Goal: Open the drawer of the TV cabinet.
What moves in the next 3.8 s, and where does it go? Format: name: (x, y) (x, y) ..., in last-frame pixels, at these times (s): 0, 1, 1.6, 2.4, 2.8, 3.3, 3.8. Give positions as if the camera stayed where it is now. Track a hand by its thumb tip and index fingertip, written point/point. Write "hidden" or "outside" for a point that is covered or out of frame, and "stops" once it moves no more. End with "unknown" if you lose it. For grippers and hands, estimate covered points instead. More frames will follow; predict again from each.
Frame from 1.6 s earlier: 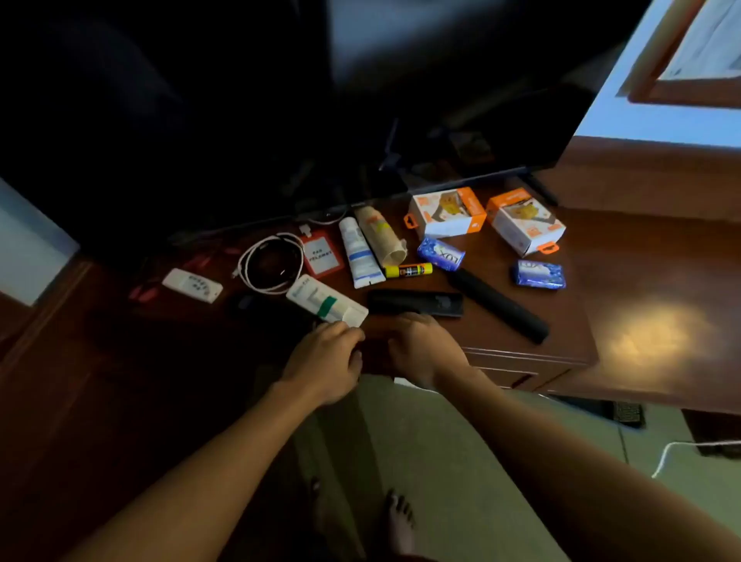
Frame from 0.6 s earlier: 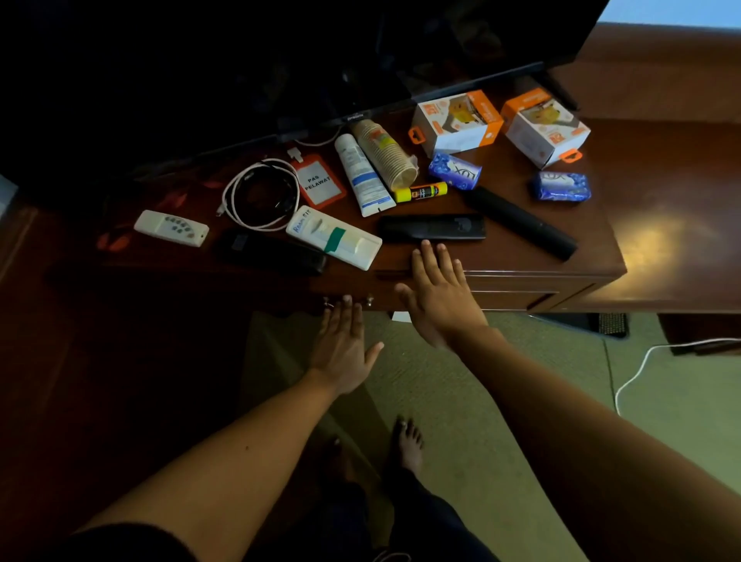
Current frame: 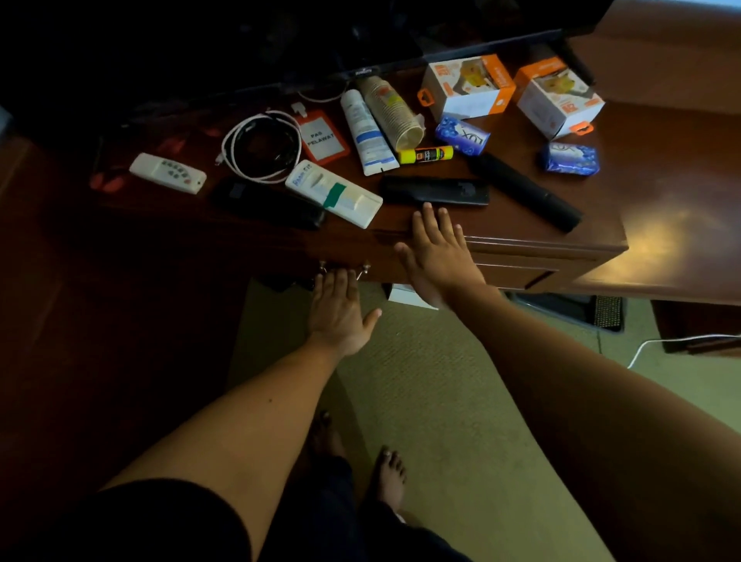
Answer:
wooden drawer with white bottom: (347, 262) (324, 326) (322, 327) (322, 325) (326, 323) (327, 316) (414, 315)
left hand: (380, 308)/(349, 271) (372, 409)/(344, 375) (369, 458)/(341, 415) (368, 500)/(339, 452) (369, 516)/(341, 467) (367, 521)/(338, 473) (399, 513)/(380, 471)
right hand: (400, 242)/(418, 211) (397, 256)/(421, 216) (394, 261)/(420, 222) (396, 267)/(421, 227) (401, 272)/(425, 235) (398, 270)/(424, 237) (427, 337)/(430, 304)

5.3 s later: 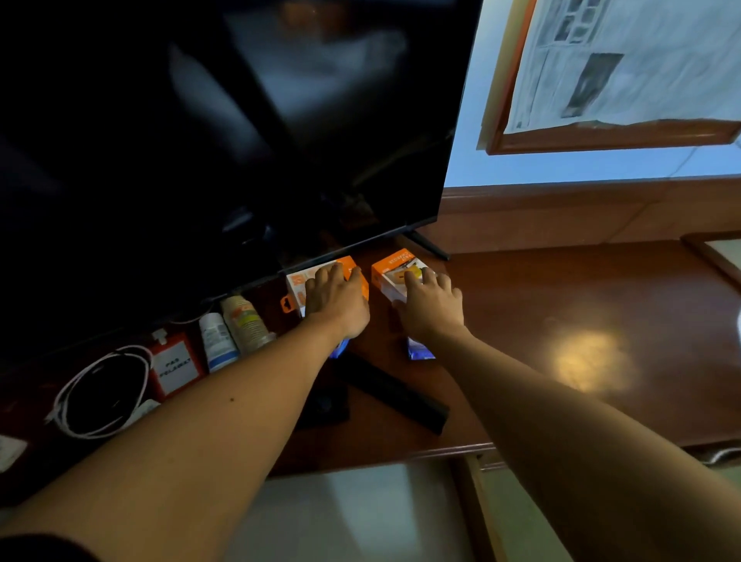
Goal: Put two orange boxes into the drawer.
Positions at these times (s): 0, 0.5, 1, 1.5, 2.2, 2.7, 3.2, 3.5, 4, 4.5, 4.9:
orange and white charger box: (321, 285) (339, 292) (355, 294) (359, 292) (360, 283) (357, 340) (341, 554) outside outside outside outside
orange and white charger box: (402, 277) (418, 288) (416, 288) (415, 283) (417, 280) (436, 346) outside outside outside outside outside
left hand: (364, 297)/(353, 263) (383, 297)/(367, 293) (369, 287)/(344, 278) (388, 285)/(359, 270) (391, 286)/(359, 256) (398, 364)/(354, 314) outside/(336, 554) outside outside outside outside
right hand: (397, 300)/(410, 275) (436, 310)/(423, 284) (411, 276)/(436, 265) (403, 269)/(423, 254) (392, 275)/(420, 252) (407, 357)/(439, 310) outside/(441, 558) outside outside outside outside

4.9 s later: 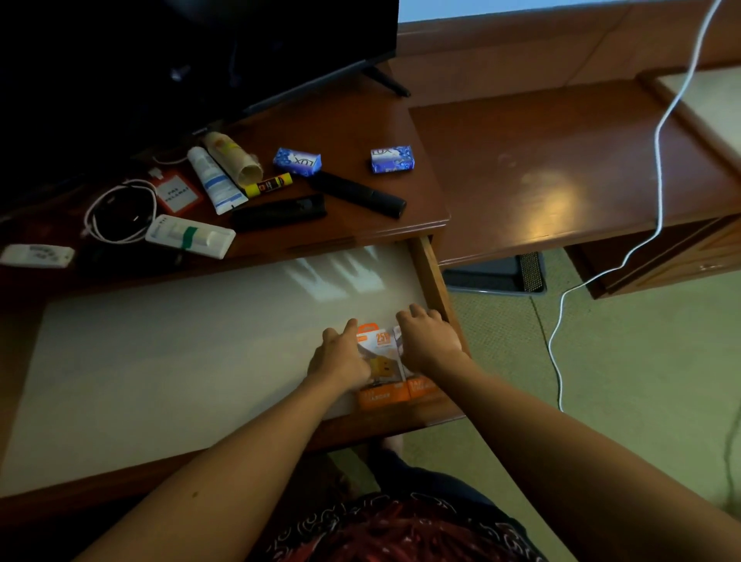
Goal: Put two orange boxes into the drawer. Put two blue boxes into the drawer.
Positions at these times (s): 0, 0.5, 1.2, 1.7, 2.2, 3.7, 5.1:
blue Lux soap box: (298, 161) (298, 161) (304, 152) (324, 144) (360, 247) (366, 304) (367, 305)
blue Lux soap box: (391, 159) (391, 159) (384, 155) (383, 147) (400, 237) (398, 298) (406, 295)
left hand: (371, 359)/(352, 315) (338, 210)/(330, 184) (288, 153)/(308, 141) (321, 154)/(323, 119) (355, 260)/(353, 222) (354, 305)/(353, 290) (288, 213)/(294, 179)
right hand: (401, 350)/(400, 318) (383, 213)/(379, 203) (390, 173)/(373, 135) (379, 159)/(372, 128) (396, 253)/(388, 217) (397, 299)/(390, 286) (356, 208)/(353, 177)

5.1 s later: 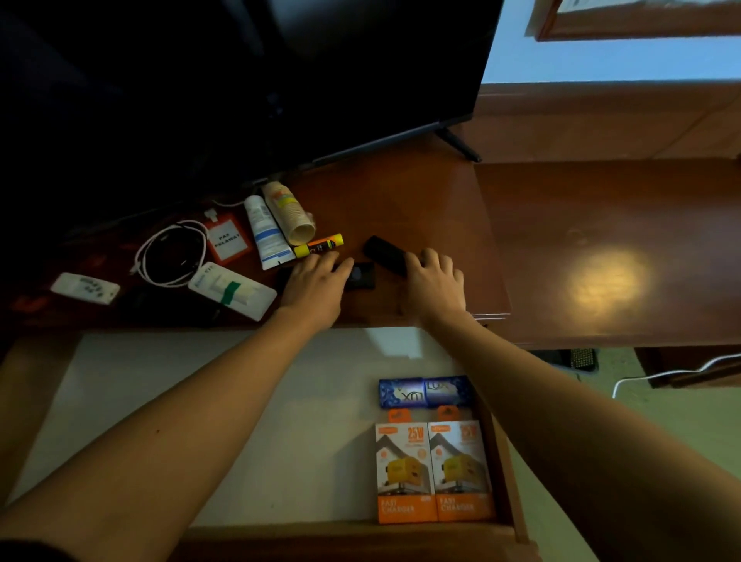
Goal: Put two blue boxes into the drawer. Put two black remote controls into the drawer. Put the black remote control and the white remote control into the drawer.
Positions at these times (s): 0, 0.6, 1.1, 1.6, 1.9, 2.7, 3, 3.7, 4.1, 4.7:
long black remote control: (405, 263) (414, 271) (371, 398) (333, 456) (333, 458) (353, 460) (357, 464) (353, 472) (327, 472) (327, 472)
flat black remote control: (330, 278) (339, 269) (306, 403) (277, 455) (282, 459) (304, 457) (324, 462) (303, 476) stops
left hand: (335, 286)/(347, 251) (356, 274)/(351, 241) (328, 389)/(316, 369) (309, 430)/(287, 411) (307, 437)/(288, 418) (321, 449)/(308, 422) (339, 454)/(325, 429) (321, 437)/(310, 419) (257, 354)/(254, 338) (199, 296)/(164, 292)
right hand: (407, 292)/(409, 257) (414, 283)/(421, 266) (367, 402)/(387, 389) (334, 452)/(347, 435) (337, 453)/(343, 437) (354, 424)/(354, 399) (354, 421)/(357, 400) (346, 424)/(348, 401) (295, 360)/(296, 339) (231, 308)/(233, 273)

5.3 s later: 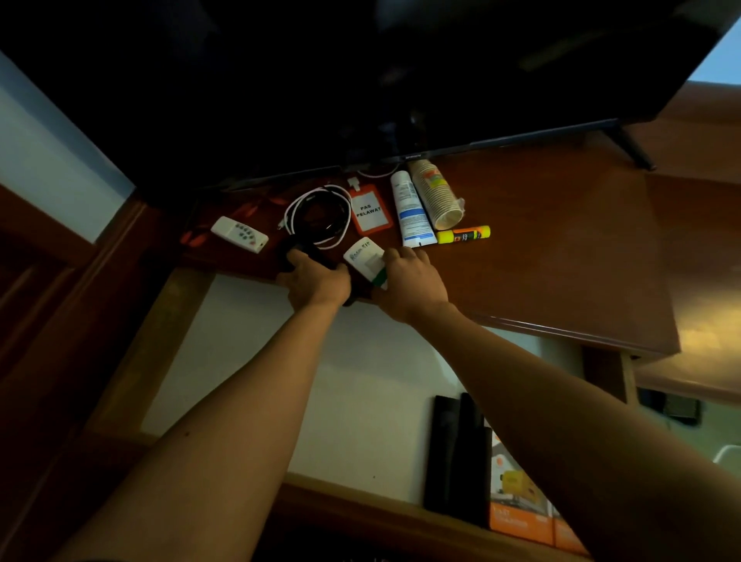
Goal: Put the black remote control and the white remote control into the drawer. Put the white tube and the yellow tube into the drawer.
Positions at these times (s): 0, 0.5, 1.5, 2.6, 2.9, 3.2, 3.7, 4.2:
rounded black remote control: (316, 269) (338, 324) (356, 429) (376, 441) stops
white remote control with green tape: (381, 276) (399, 331) (394, 453) (408, 462) stops
white tube with blue stripe: (411, 210) (411, 210) (411, 210) (411, 210) (411, 210) (411, 210) (415, 208) (417, 228)
yellow glue stick tube: (463, 234) (463, 234) (463, 234) (463, 234) (463, 234) (463, 234) (463, 238) (477, 269)
left hand: (343, 268)/(303, 254) (358, 335)/(328, 315) (368, 438)/(350, 399) (385, 451)/(368, 414) (394, 377)/(387, 353) (417, 258)/(411, 244) (427, 217)/(400, 194) (426, 238)/(401, 217)
right hand: (374, 291)/(385, 256) (381, 342)/(415, 308) (385, 441)/(419, 418) (403, 433)/(413, 407) (428, 367)/(428, 349) (465, 265)/(469, 249) (468, 256)/(470, 223) (485, 278)/(486, 256)

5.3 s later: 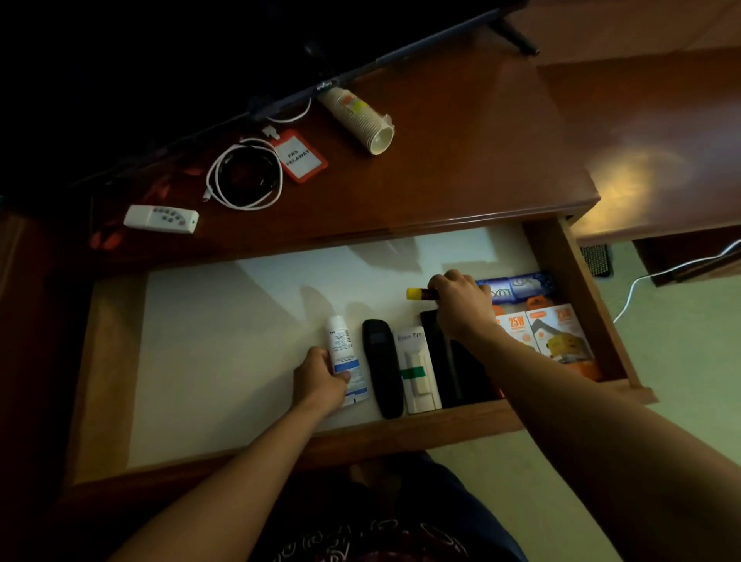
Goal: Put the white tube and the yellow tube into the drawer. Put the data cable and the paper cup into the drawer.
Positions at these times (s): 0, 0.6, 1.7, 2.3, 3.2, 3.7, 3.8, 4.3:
white tube with blue stripe: (346, 362) (357, 381) (360, 382) (358, 381) (365, 381) stops
yellow glue stick tube: (432, 293) (434, 299) (443, 300) (444, 299) (451, 301) stops
left hand: (348, 373)/(334, 362) (359, 394)/(346, 374) (366, 369)/(345, 353) (364, 369)/(344, 352) (345, 355)/(322, 337) (275, 236)/(265, 221) (275, 203)/(261, 192) (293, 170)/(261, 171)
right hand: (444, 306)/(431, 286) (444, 308)/(438, 293) (439, 314)/(438, 294) (441, 324)/(441, 291) (405, 348)/(417, 323) (344, 255)/(351, 234) (342, 222)/(351, 205) (337, 110)/(356, 89)

